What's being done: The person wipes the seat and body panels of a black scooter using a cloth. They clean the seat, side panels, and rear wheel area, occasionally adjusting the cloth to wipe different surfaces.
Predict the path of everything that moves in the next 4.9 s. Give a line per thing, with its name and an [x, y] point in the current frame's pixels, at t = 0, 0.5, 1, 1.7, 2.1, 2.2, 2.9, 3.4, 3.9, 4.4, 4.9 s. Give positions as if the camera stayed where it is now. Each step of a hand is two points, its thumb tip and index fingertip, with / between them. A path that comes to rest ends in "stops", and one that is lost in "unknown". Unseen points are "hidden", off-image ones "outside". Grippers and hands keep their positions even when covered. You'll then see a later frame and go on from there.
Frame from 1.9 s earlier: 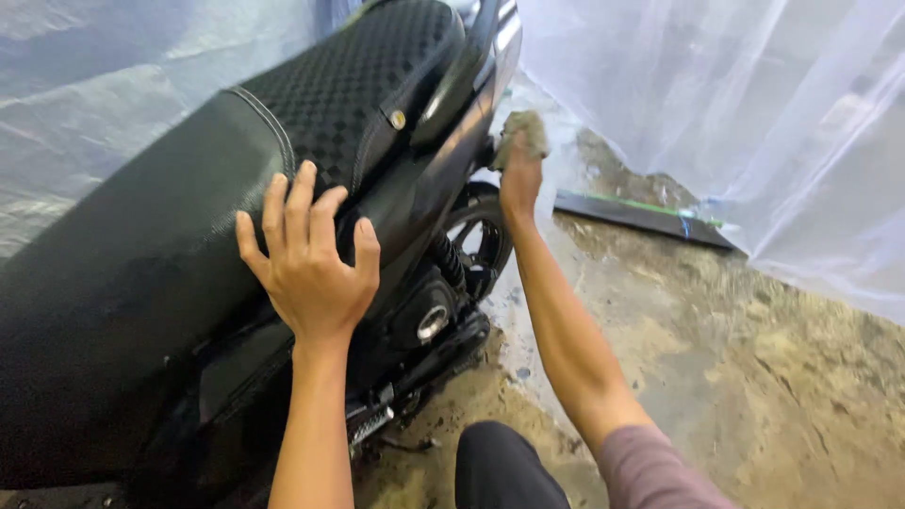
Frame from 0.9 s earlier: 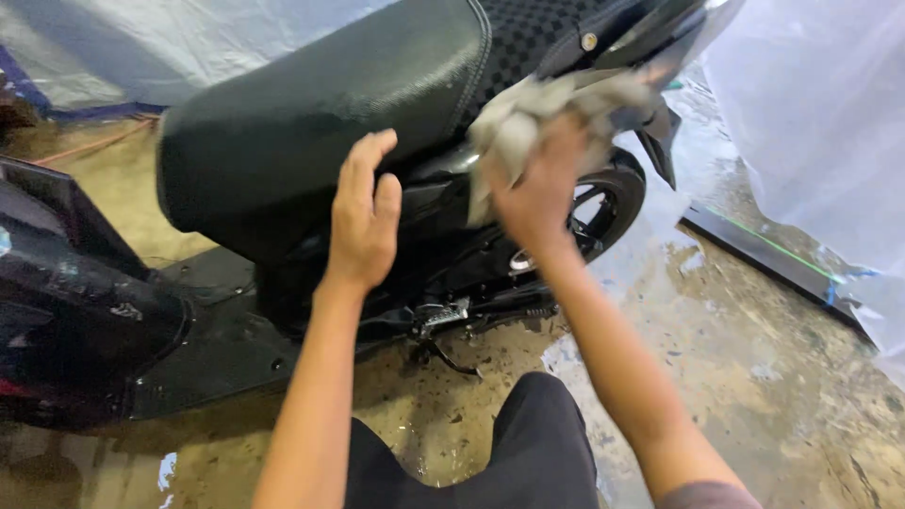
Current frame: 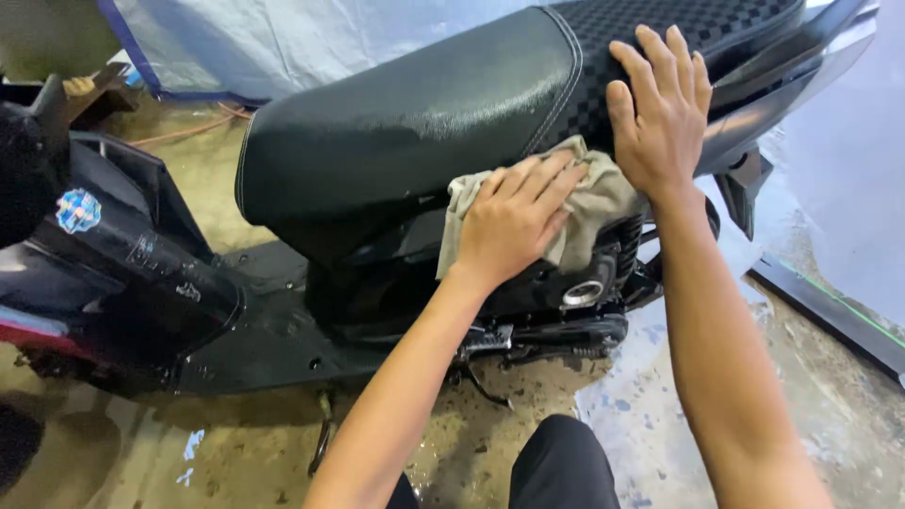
gray cleaning cloth: [544, 205] [466, 232] [453, 266] [450, 253] [372, 258] [337, 273] [398, 263] [318, 281] [341, 311] [328, 308] [425, 260]
left hand: [565, 211]/[577, 165] [501, 231]/[503, 193] [440, 284]/[445, 247] [475, 239]/[479, 196] [390, 251]/[333, 242] [364, 244]/[315, 241] [432, 274]/[426, 264] [327, 297]/[309, 276] [381, 307]/[364, 292] [342, 298]/[322, 298] [460, 277]/[462, 247]
right hand: [610, 87]/[621, 45] [607, 84]/[616, 43] [604, 86]/[613, 45] [611, 91]/[611, 55] [437, 164]/[445, 114] [435, 160]/[441, 111] [443, 160]/[446, 114] [439, 162]/[435, 116] [425, 167]/[431, 121] [426, 162]/[434, 118] [422, 159]/[432, 113]

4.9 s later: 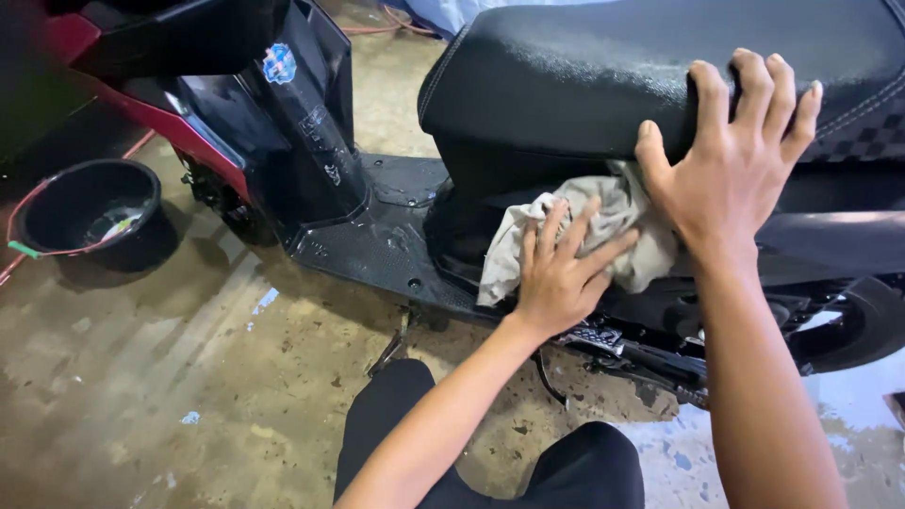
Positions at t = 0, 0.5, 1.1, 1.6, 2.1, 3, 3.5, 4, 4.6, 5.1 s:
gray cleaning cloth: [580, 233] [443, 259] [647, 237] [651, 205] [733, 226] [719, 229] [739, 232] [648, 313] [627, 399] [543, 347]
left hand: [608, 266]/[632, 236] [476, 262]/[477, 265] [687, 273]/[694, 229] [675, 268]/[686, 244] [602, 262]/[606, 226] [575, 255]/[587, 201] [574, 256]/[592, 205] [600, 270]/[623, 257] [642, 380]/[652, 354] [544, 263]/[536, 289]
right hand: [652, 123]/[700, 72] [651, 123]/[701, 71] [772, 128]/[716, 104] [642, 244]/[626, 214] [731, 236]/[748, 199] [692, 239]/[722, 200] [686, 222]/[716, 200] [639, 328]/[652, 304] [696, 372]/[695, 354] [669, 388]/[656, 370]

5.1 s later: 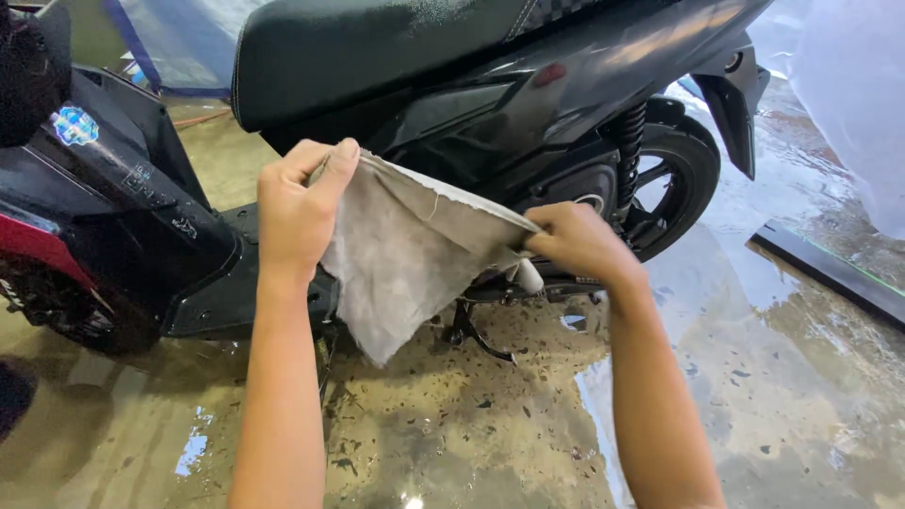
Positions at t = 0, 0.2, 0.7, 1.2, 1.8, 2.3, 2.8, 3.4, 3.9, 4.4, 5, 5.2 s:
gray cleaning cloth: [410, 247] [439, 227] [454, 289] [502, 303] [480, 266] [530, 294] [527, 237] [486, 267] [531, 243] [491, 252] [486, 217] [512, 263]
left hand: [357, 149]/[363, 177] [352, 152]/[362, 162] [434, 199]/[419, 157] [518, 221]/[514, 212] [428, 199]/[438, 192] [532, 236]/[527, 211] [522, 282]/[523, 256] [505, 246]/[489, 183] [559, 284]/[543, 249] [495, 203]/[526, 205] [482, 203]/[497, 231] [516, 246]/[520, 272]
right hand: [536, 247]/[523, 241] [579, 218]/[557, 207] [561, 214]/[544, 186] [515, 291]/[516, 282] [546, 253]/[545, 251] [503, 243]/[500, 175] [583, 178]/[618, 114] [487, 292]/[499, 174] [527, 191]/[541, 153] [502, 224]/[504, 195] [502, 236]/[531, 180] [506, 240]/[522, 234]

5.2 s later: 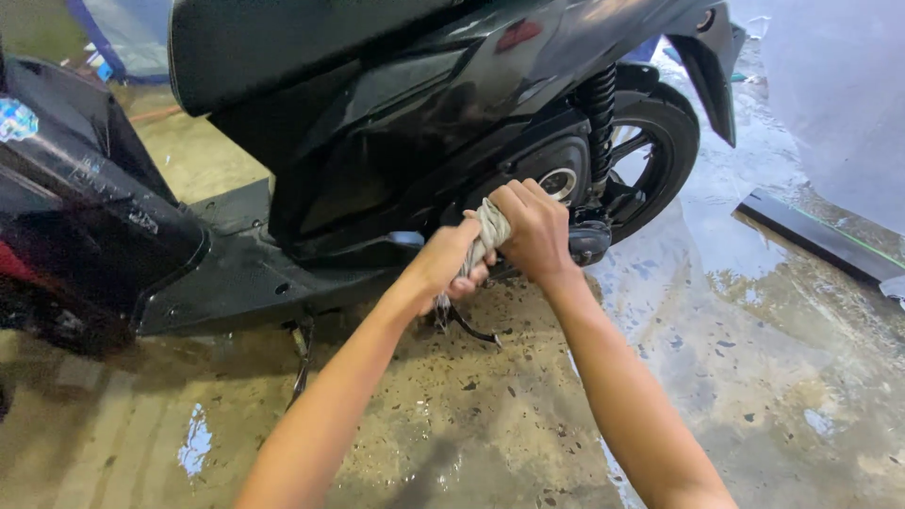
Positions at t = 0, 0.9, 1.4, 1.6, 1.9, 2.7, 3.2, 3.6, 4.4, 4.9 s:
gray cleaning cloth: [482, 238] [466, 265] [457, 305] [457, 311] [458, 317] [461, 276] [471, 293] [465, 314] [448, 338] [461, 315]
left hand: [483, 218]/[490, 246] [462, 231]/[476, 269] [457, 288]/[462, 316] [452, 296]/[452, 323] [450, 300]/[435, 330] [476, 278]/[463, 291] [471, 270]/[480, 301] [475, 297]/[476, 321] [441, 324]/[441, 356] [466, 326]/[448, 329]
right hand: [476, 213]/[493, 206] [468, 264]/[466, 229] [460, 308]/[471, 288] [469, 311]/[477, 307] [472, 324]/[476, 327] [468, 306]/[451, 248] [476, 305]/[463, 268] [467, 303]/[477, 292] [463, 344]/[466, 339] [464, 354]/[464, 320]

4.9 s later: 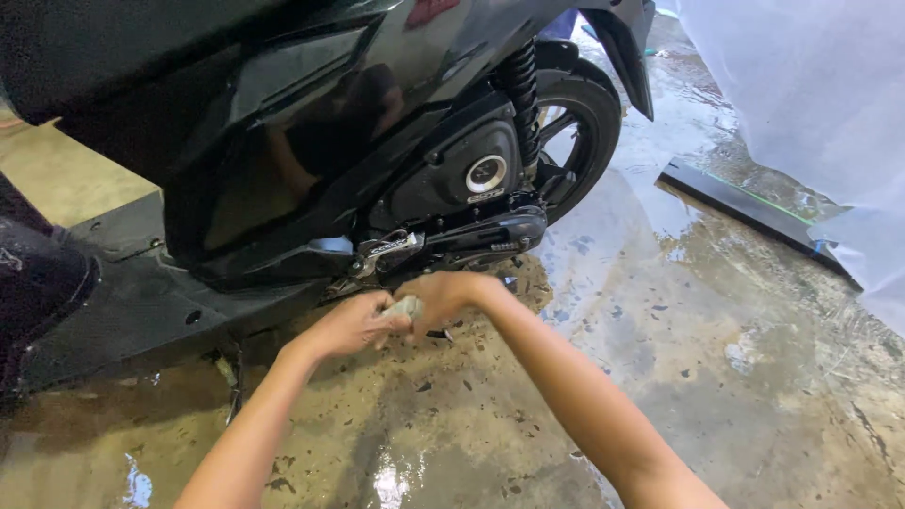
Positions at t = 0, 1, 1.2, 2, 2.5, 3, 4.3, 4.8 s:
gray cleaning cloth: [403, 310] [439, 283] [412, 259] [410, 233] [404, 249] [390, 228] [365, 235] [388, 221]
left hand: [409, 321]/[392, 326] [363, 240]/[373, 236] [382, 252]/[372, 232] [343, 221]/[349, 218] [313, 237]/[266, 182] [254, 223]/[265, 188] [224, 180]/[217, 150] [257, 187]/[254, 173]
right hand: [409, 351]/[407, 314] [425, 271]/[416, 247] [417, 229]/[421, 232] [454, 147]/[462, 148] [474, 182]/[473, 156] [481, 170]/[487, 137] [479, 212]/[478, 199] [483, 160]/[483, 152]

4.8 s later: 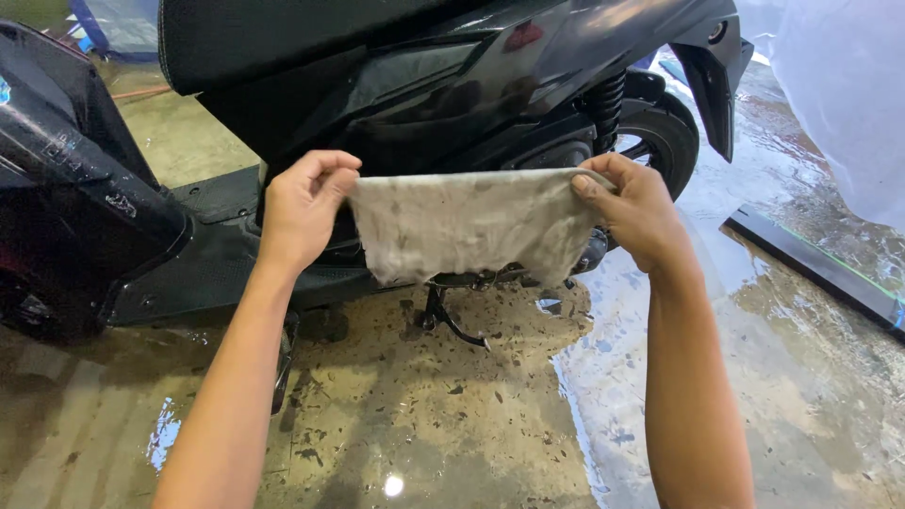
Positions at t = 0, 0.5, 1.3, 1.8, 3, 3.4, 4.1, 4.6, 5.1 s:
gray cleaning cloth: [471, 226] [476, 220] [462, 247] [502, 235] [529, 8] [579, 18] [493, 61] [525, 36] [615, 6]
left hand: [360, 178]/[359, 164] [372, 188]/[361, 198] [470, 208]/[474, 186] [483, 190]/[498, 159] outside outside outside outside outside
right hand: [571, 181]/[571, 173] [568, 170]/[576, 185] [483, 211]/[478, 168] [555, 207]/[567, 196] [500, 1]/outside [563, 14]/outside [475, 63]/[480, 14] [495, 31]/outside [616, 11]/outside

